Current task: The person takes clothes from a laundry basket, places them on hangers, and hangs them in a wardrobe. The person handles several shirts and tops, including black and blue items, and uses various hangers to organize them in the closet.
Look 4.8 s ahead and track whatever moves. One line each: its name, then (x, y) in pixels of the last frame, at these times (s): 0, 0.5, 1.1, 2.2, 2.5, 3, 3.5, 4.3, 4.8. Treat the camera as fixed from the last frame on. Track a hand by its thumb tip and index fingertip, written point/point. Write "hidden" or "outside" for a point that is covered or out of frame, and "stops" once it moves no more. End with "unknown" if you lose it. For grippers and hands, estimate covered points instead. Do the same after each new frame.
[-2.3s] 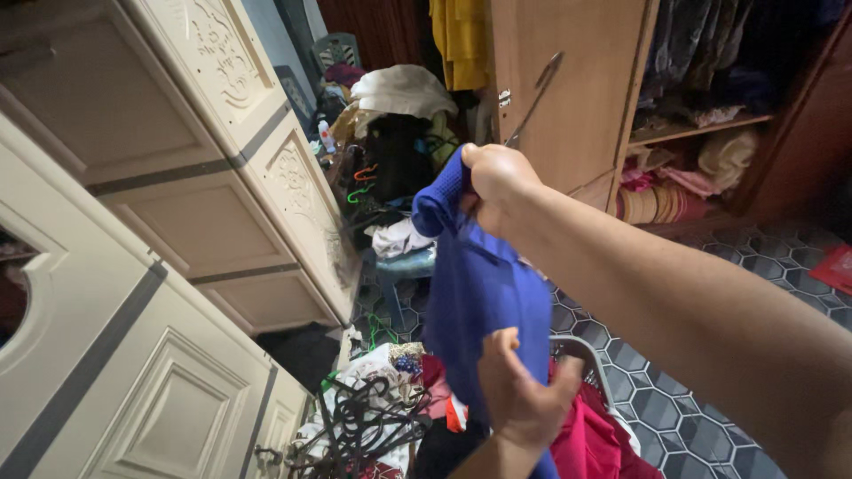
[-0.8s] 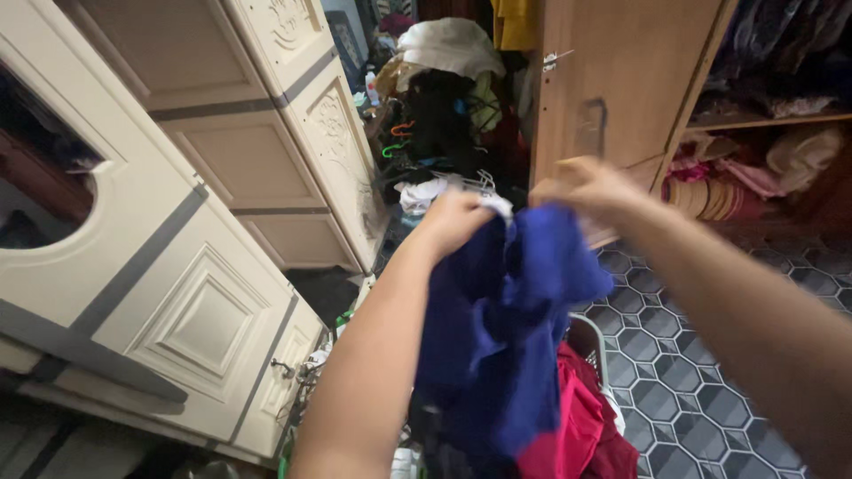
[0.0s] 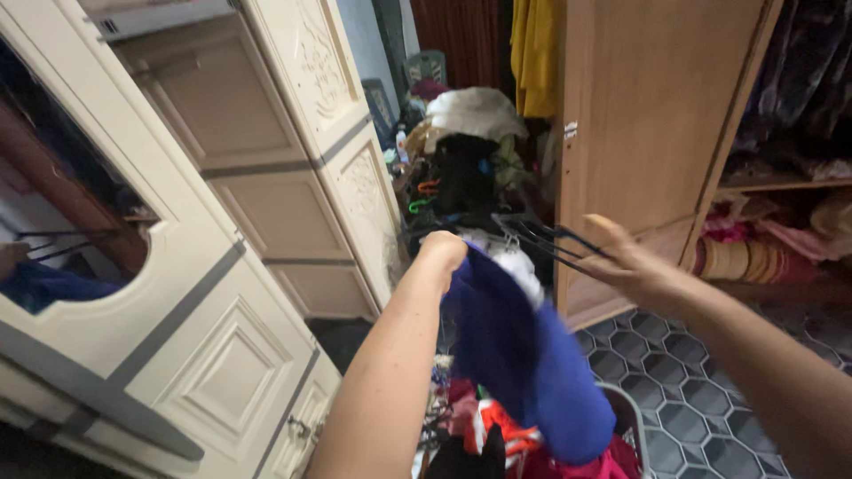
blue short-sleeved top: (519, 349) (441, 367) (461, 335) (473, 361) (459, 375) (447, 355) (418, 377) (446, 375) (479, 337)
black plastic hanger: (552, 242) (608, 271) (614, 243) (561, 261) (551, 253) (501, 223) (442, 288) (425, 298) (447, 242)
left hand: (458, 255)/(463, 256) (434, 234)/(431, 234) (448, 234)/(425, 230) (486, 243)/(496, 220) (459, 248)/(458, 245) (441, 230)/(438, 226) (364, 298)/(367, 298) (348, 316)/(356, 315) (327, 345)/(337, 316)
right hand: (581, 262)/(583, 220) (670, 283)/(667, 298) (684, 256)/(689, 259) (614, 262)/(611, 269) (607, 246)/(603, 258) (491, 325)/(512, 282) (540, 319)/(543, 315) (545, 279)/(537, 276) (560, 235)/(555, 228)

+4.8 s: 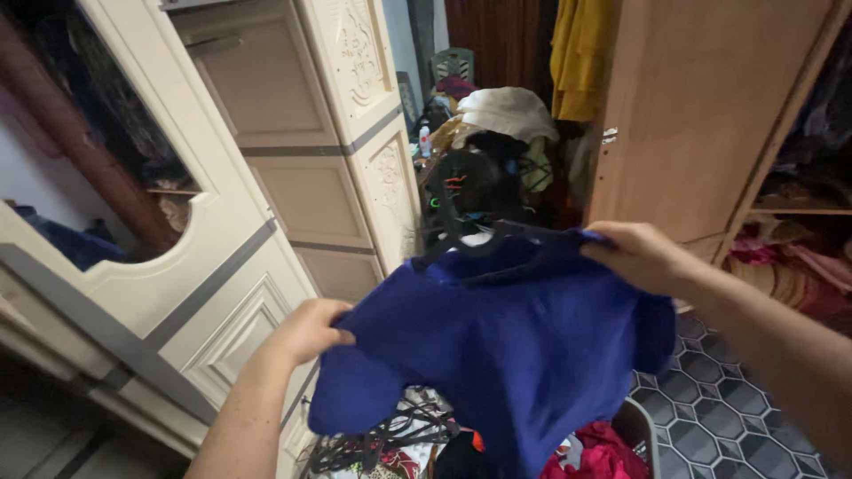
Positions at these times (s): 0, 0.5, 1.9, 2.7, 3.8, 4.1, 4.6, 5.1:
blue short-sleeved top: (499, 346) (505, 366) (535, 440) outside outside outside outside outside
black plastic hanger: (473, 250) (468, 276) (453, 342) outside outside outside outside outside
left hand: (350, 342)/(360, 315) (438, 271)/(414, 228) (361, 362)/(360, 306) outside outside outside outside outside
right hand: (586, 251)/(581, 244) (558, 279)/(557, 270) (561, 325)/(555, 322) outside/(220, 428) outside outside outside outside

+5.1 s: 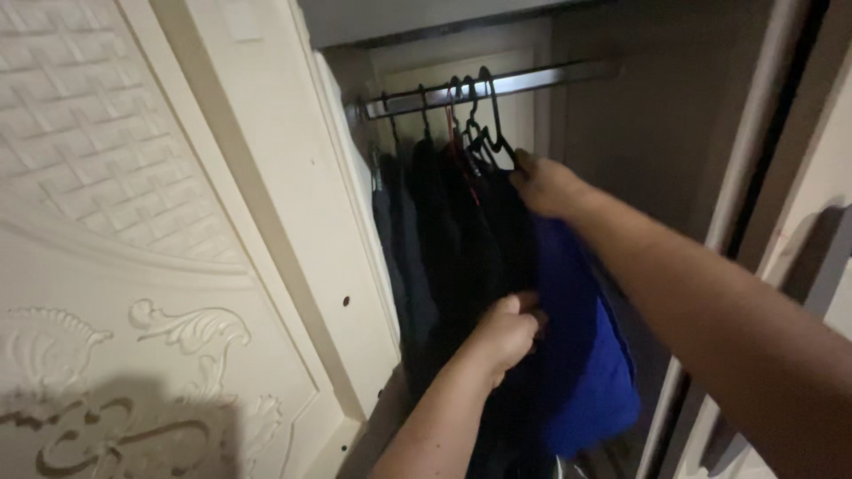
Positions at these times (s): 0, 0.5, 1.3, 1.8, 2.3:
blue short-sleeved top: (579, 333) (542, 345) (485, 315) (502, 347) (502, 347)
black plastic hanger: (499, 149) (466, 153) (453, 161) (453, 161) hidden
left hand: (540, 318)/(539, 300) (501, 268)/(502, 250) (559, 415)/(556, 395) outside/(561, 468) outside
right hand: (511, 174)/(515, 150) (469, 191)/(463, 197) (500, 340)/(490, 356) (569, 476)/(573, 468) outside

